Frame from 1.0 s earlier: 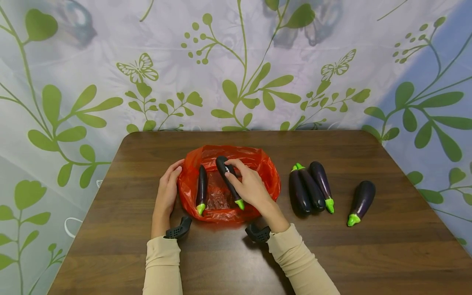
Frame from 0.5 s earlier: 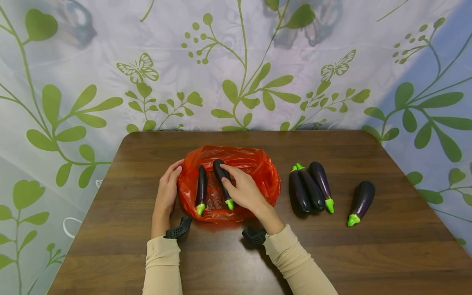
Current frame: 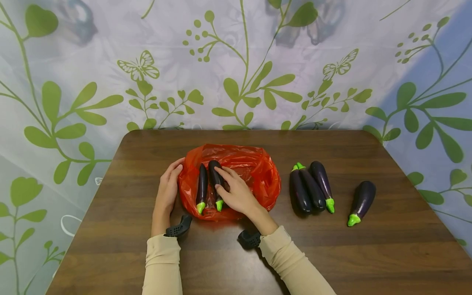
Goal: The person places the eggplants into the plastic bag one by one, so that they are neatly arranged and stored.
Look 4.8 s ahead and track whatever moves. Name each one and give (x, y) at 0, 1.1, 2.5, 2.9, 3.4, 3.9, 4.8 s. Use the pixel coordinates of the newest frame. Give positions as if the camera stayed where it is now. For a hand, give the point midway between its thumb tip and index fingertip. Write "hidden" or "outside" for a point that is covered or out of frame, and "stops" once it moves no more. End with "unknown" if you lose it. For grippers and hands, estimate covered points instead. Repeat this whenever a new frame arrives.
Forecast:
right hand: (218, 177) (218, 177) (220, 167) (221, 166) (224, 163) (229, 161) (251, 160)

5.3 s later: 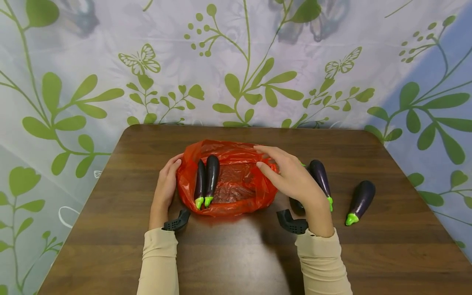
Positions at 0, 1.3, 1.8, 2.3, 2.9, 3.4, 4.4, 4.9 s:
right hand: (259, 157) (291, 152) (294, 155) (294, 161) (293, 166) stops

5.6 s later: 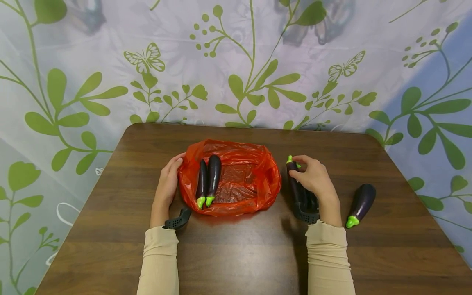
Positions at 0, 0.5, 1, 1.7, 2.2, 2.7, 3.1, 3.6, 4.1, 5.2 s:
dark purple eggplant: (296, 184) (296, 178) (296, 174) (293, 170) (290, 168) (285, 167) (284, 166) (279, 165) (233, 180) (233, 180)
right hand: (296, 165) (298, 160) (299, 156) (297, 151) (292, 149) (288, 148) (286, 147) (280, 147) (264, 151) (243, 162)

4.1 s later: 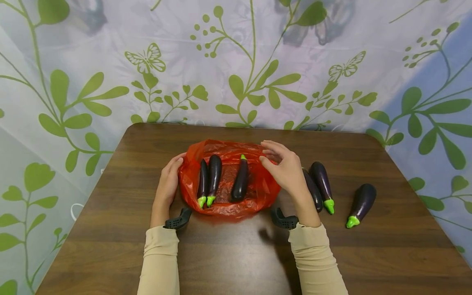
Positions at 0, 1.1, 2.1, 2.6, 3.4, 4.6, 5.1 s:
dark purple eggplant: (240, 179) (240, 179) (225, 180) (226, 180) (232, 180) (224, 179) (224, 179)
right hand: (264, 151) (243, 162) (231, 172) (228, 177) (233, 178) (227, 177) (228, 175)

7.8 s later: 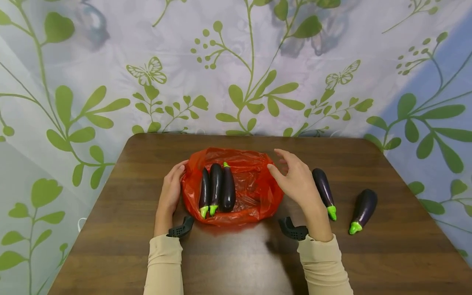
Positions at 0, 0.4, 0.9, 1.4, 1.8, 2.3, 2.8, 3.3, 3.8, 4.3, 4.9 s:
dark purple eggplant: (324, 190) (324, 190) (324, 190) (324, 190) (327, 192) (332, 194) (335, 198) (332, 202) (329, 199) stops
right hand: (275, 159) (293, 156) (308, 160) (314, 166) (318, 169) (321, 170) (323, 167) (324, 167) (323, 172) (322, 172) (324, 166)

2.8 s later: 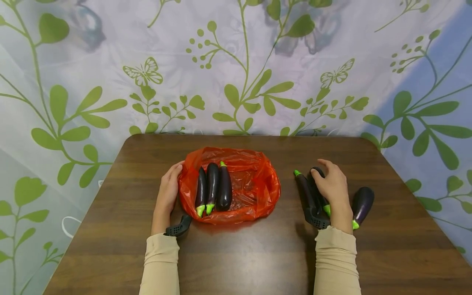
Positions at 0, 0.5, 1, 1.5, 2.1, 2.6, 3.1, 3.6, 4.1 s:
dark purple eggplant: (321, 187) (318, 190) (318, 189) (316, 188) (317, 184) (316, 180) (312, 176) (306, 173) (296, 172)
right hand: (319, 165) (320, 165) (320, 170) (318, 170) (320, 164) (321, 158) (318, 154) (315, 151) (306, 149)

